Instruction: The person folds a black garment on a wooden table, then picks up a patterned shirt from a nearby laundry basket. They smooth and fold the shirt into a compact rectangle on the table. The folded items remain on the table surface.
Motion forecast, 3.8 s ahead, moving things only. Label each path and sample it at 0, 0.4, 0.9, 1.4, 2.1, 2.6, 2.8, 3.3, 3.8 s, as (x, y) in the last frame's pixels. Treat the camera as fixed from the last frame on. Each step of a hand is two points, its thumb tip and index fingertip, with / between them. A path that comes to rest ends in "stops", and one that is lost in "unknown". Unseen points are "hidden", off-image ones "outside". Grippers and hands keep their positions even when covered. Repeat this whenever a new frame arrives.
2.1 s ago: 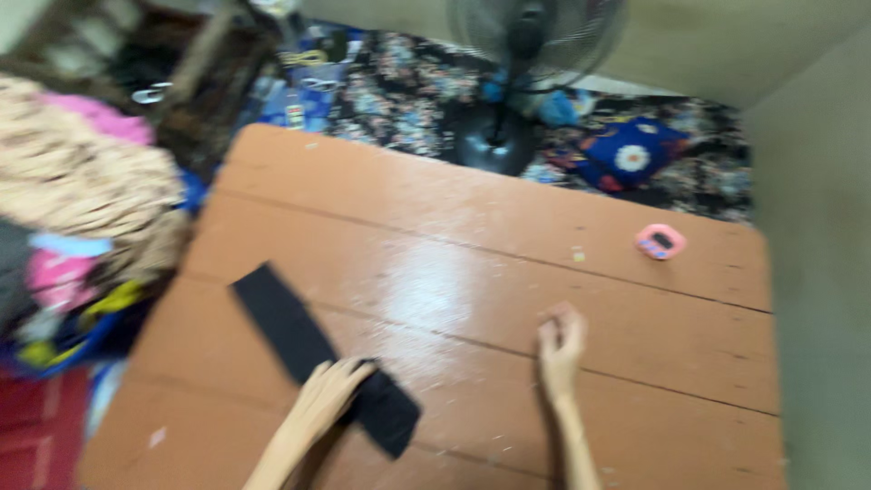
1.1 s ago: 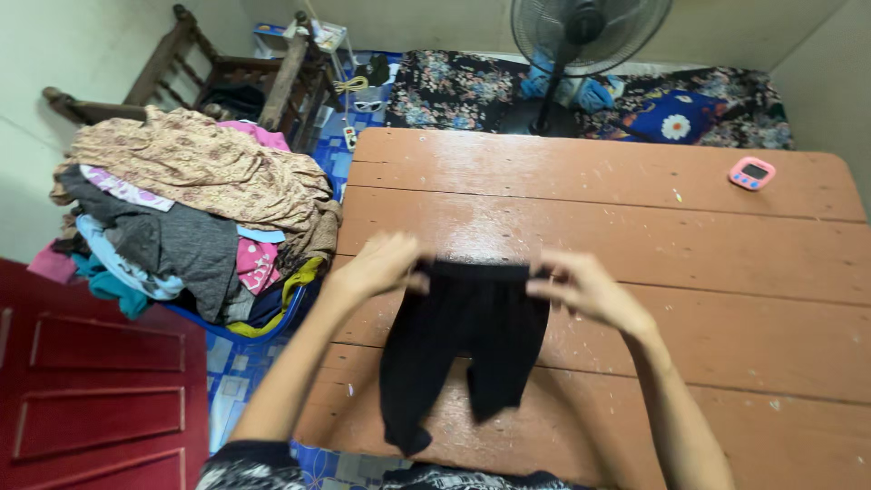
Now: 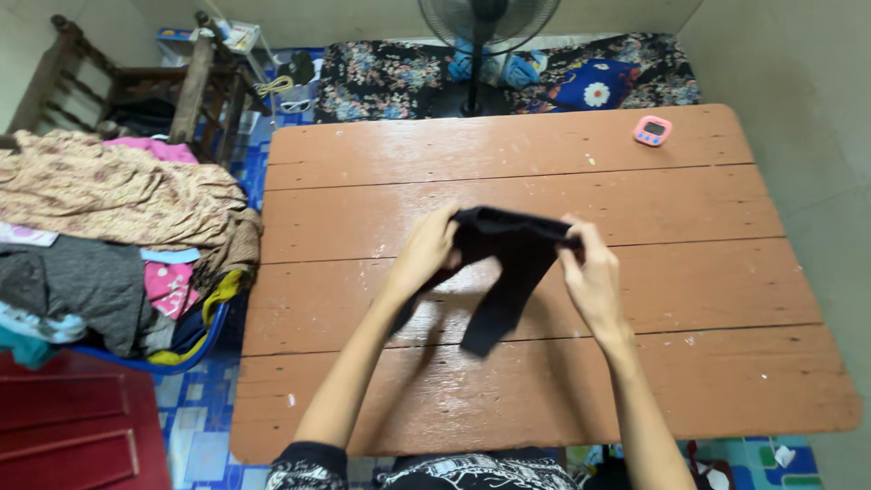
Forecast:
small black pants: (506, 252) (610, 237) (512, 320) (477, 324) (480, 322) (481, 307) (485, 308) stops
left hand: (454, 226)/(457, 225) (535, 226)/(553, 216) (406, 315)/(421, 308) (441, 332)/(426, 303) (408, 317)/(404, 299) (438, 267)/(434, 261) (437, 260)/(433, 258) (459, 243)/(454, 248) (469, 241)/(462, 239)
right hand: (563, 242)/(570, 232) (659, 298)/(664, 279) (471, 391)/(461, 368) (521, 317)/(530, 286) (554, 278)/(559, 259) (543, 235)/(550, 225) (553, 231)/(560, 229) (565, 212)/(564, 222) (559, 226)/(561, 221)

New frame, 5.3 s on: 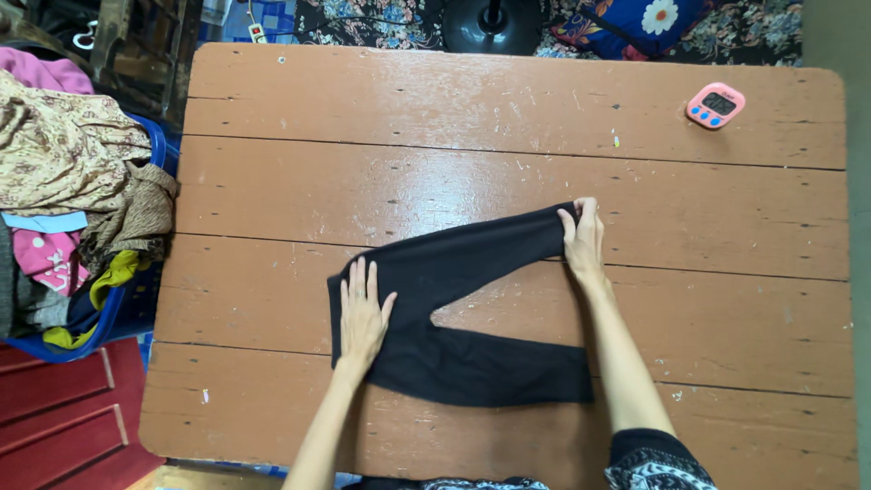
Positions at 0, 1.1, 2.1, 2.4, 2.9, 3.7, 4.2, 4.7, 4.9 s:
small black pants: (435, 297) (420, 327) (462, 319) (456, 289) (456, 284) (456, 318) (451, 317) stops
left hand: (393, 293)/(370, 262) (382, 410)/(390, 381) (337, 310)/(344, 302) (355, 270)/(355, 265) (352, 271)/(350, 264) (382, 337)/(382, 303) (456, 314)/(462, 294) (414, 305)/(400, 280) (355, 275)/(341, 260)
right hand: (562, 206)/(575, 203) (547, 442)/(547, 412) (609, 327)/(611, 319) (592, 264)/(599, 261) (591, 251)/(602, 245) (582, 324)/(594, 326) (538, 315)/(546, 292) (558, 319)/(576, 313) (563, 315)/(571, 305)

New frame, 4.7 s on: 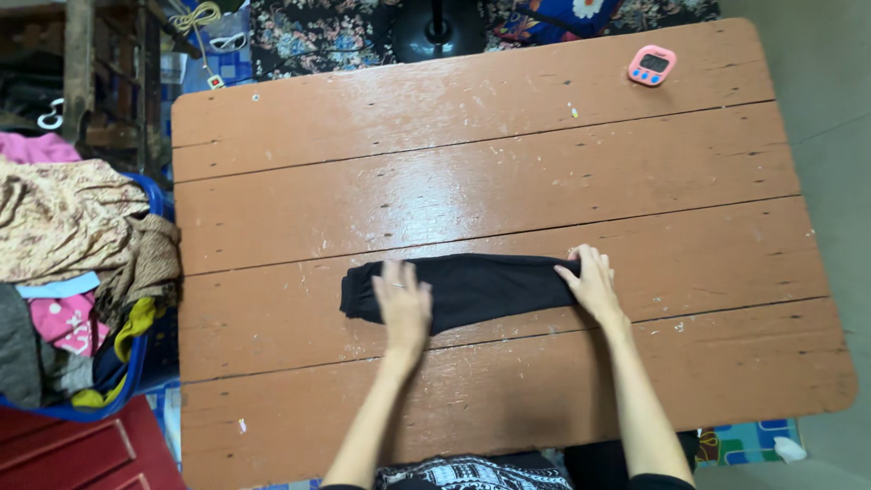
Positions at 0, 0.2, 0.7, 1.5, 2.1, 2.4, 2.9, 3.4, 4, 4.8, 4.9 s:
small black pants: (457, 289) (459, 289) (455, 293) (465, 289) (454, 298) (451, 300) (441, 303) (431, 301) (431, 308) (417, 305) (405, 313)
left hand: (426, 284)/(409, 264) (366, 269)/(350, 258) (356, 276)/(348, 272) (527, 356)/(517, 306) (446, 279)/(460, 280) (464, 293)/(452, 290) (409, 296)/(396, 275) (460, 325)/(454, 291) (463, 355)/(440, 309) (421, 345)/(422, 335) (413, 341)/(413, 342)
right hand: (558, 270)/(573, 261) (562, 264)/(567, 254) (557, 265)/(567, 258) (571, 272)/(591, 269) (501, 302)/(509, 269) (466, 323)/(474, 294) (517, 312)/(523, 292) (452, 321)/(454, 285) (483, 325)/(497, 308) (392, 328)/(405, 293) (388, 316)/(389, 291)

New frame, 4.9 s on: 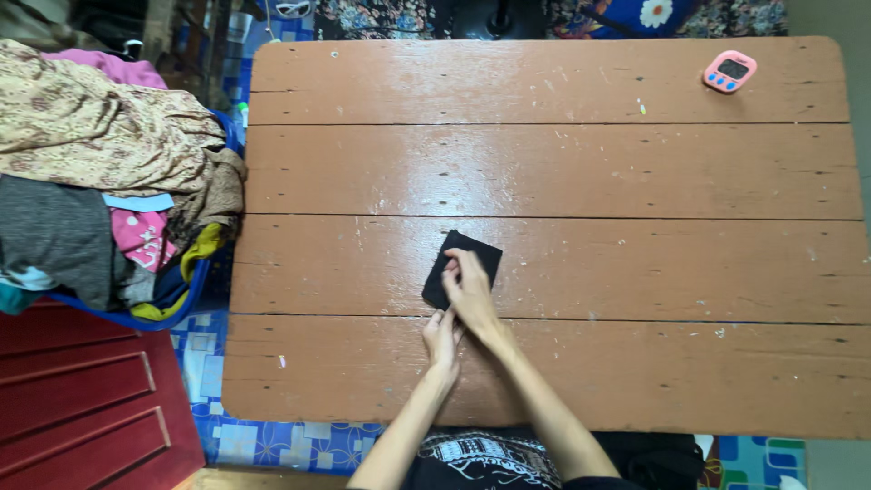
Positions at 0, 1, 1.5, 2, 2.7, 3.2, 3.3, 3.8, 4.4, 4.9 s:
small black pants: (463, 269) (499, 311) (661, 306) (780, 277) (815, 278) (824, 276) (819, 274) (806, 278) stops
left hand: (452, 307)/(451, 308) (474, 297)/(482, 296) (618, 278)/(626, 286) (742, 261)/(737, 260) (763, 271)/(772, 237) (731, 297)/(762, 276) (703, 295)/(727, 274) (481, 316)/(469, 287) (258, 295)/(247, 281) (175, 225)/(168, 213)
right hand: (444, 272)/(448, 248) (520, 325)/(517, 311) (686, 334)/(693, 319) (793, 304)/(808, 296) (806, 300)/(870, 300) (789, 285)/(824, 264) (779, 285)/(816, 264) (543, 332)/(533, 303) (364, 276)/(344, 253) (208, 184)/(170, 153)

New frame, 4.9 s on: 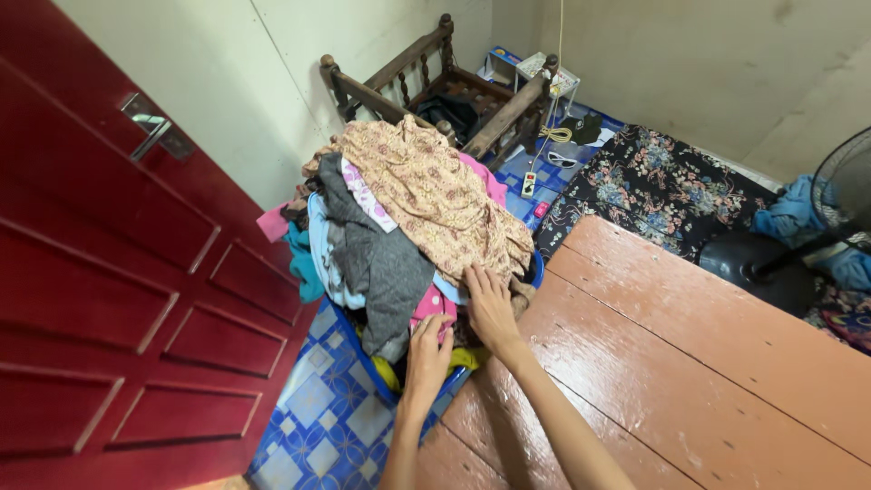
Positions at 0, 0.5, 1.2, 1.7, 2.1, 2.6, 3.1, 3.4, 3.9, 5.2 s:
beige patterned shirt: (435, 197) (436, 188) (528, 368) outside outside outside outside outside outside outside
left hand: (447, 331)/(448, 319) (444, 325)/(446, 314) (452, 327)/(478, 301) (541, 419)/(543, 412) (533, 421)/(544, 410) outside outside outside (535, 449)/(524, 428) outside
right hand: (473, 303)/(470, 268) (480, 283)/(483, 276) outside outside outside outside outside outside outside outside

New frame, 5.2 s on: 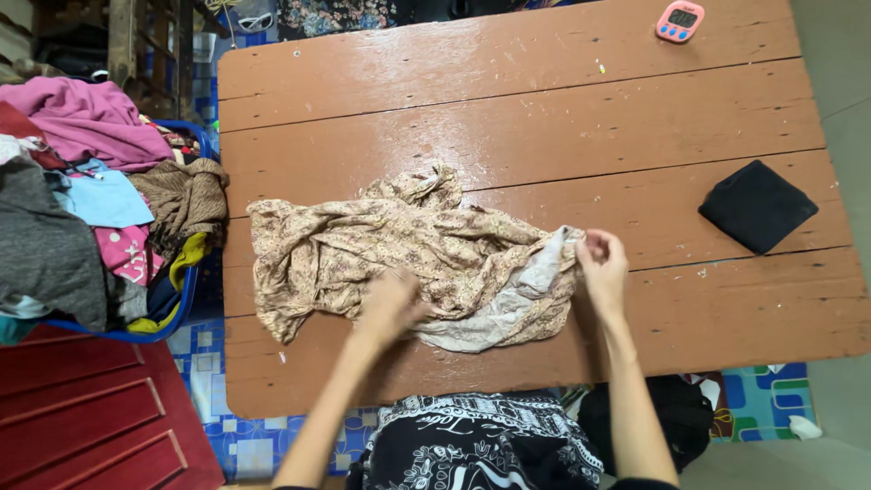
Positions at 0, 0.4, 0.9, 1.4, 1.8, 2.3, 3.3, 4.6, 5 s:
beige patterned shirt: (415, 261) (407, 247) (393, 232) (383, 242) (386, 231) (401, 235) (413, 242) (418, 253) (419, 250)
left hand: (414, 302)/(409, 290) (404, 265)/(412, 251) (356, 233)/(362, 248) (376, 210)/(365, 198) (462, 317)/(452, 292) (414, 314)/(400, 302) (384, 278)/(378, 258) (444, 308)/(444, 302) (447, 305)/(448, 300)
right hand: (579, 247)/(589, 236) (530, 256)/(535, 240) (567, 242)/(563, 242) (510, 249)/(518, 237) (459, 234)/(451, 222) (499, 251)/(488, 229) (500, 225)/(499, 211) (455, 302)/(454, 295) (457, 304)/(457, 296)

